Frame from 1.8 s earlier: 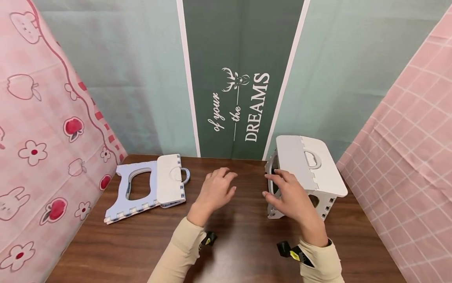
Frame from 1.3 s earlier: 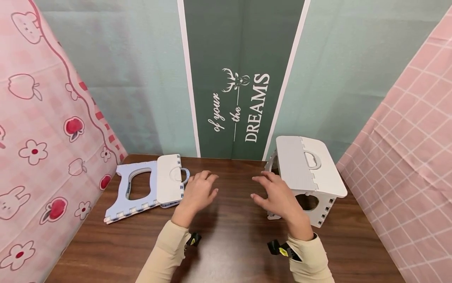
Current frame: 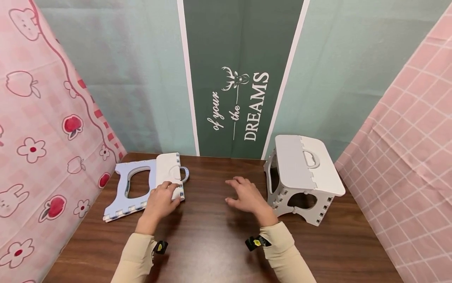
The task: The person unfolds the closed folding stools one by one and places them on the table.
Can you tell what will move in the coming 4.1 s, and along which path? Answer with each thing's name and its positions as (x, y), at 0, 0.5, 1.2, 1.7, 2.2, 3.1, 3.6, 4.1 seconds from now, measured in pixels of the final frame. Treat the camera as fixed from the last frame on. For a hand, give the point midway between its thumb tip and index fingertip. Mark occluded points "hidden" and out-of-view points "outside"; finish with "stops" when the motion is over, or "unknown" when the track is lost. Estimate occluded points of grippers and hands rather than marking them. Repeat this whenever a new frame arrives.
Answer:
left hand: (181, 193) (171, 196) (159, 196) (145, 197) (133, 204) (116, 212) (116, 214) unknown
right hand: (230, 193) (219, 195) (201, 192) (192, 195) (188, 193) (184, 193) (182, 197) (182, 197)

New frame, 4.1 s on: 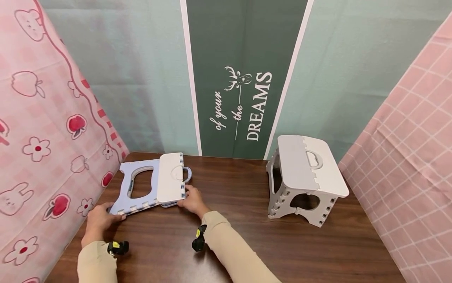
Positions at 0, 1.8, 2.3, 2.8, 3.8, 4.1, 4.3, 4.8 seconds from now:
blue and white folding stool: (152, 184) (153, 183) (154, 183) (156, 182) (162, 179) (164, 177) (165, 177) (170, 175)
right hand: (184, 197) (178, 198) (179, 197) (179, 196) (181, 190) (183, 190) stops

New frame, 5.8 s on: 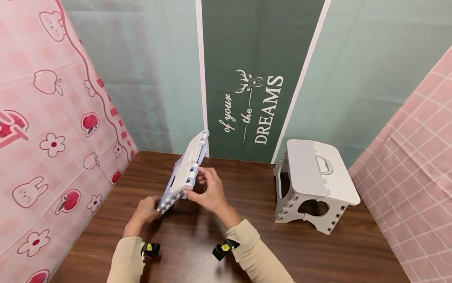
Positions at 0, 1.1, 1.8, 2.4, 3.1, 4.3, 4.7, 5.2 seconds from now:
blue and white folding stool: (185, 172) (190, 168) (193, 166) (196, 165) stops
left hand: (163, 210) (174, 209) (178, 209) (187, 209) (193, 209) (193, 199) (193, 193) (194, 193)
right hand: (193, 182) (193, 173) (194, 168) (194, 165) (193, 163) stops

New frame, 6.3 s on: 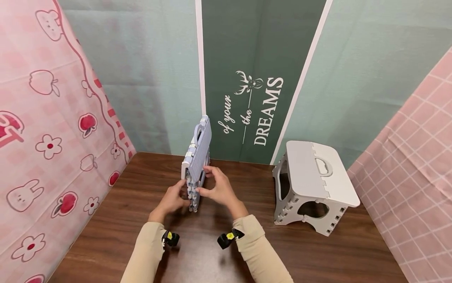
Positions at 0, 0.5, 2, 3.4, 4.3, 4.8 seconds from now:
right hand: (203, 180) (201, 186) (201, 193) (213, 194) (221, 196) (224, 196)

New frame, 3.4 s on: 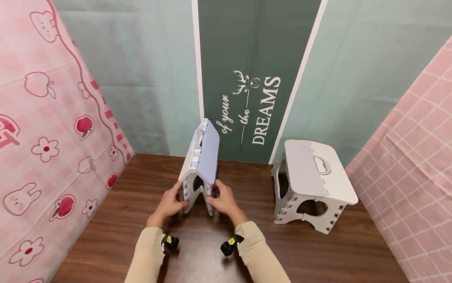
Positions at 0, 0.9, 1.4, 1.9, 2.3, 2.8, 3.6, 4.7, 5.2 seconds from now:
left hand: (189, 197) (188, 198) (188, 198) (188, 199) (188, 198) (188, 199) (189, 196) (190, 176) (199, 171)
right hand: (212, 194) (220, 196) (223, 196) (224, 197) (226, 197) (228, 197) (228, 197) (229, 175) (220, 171)

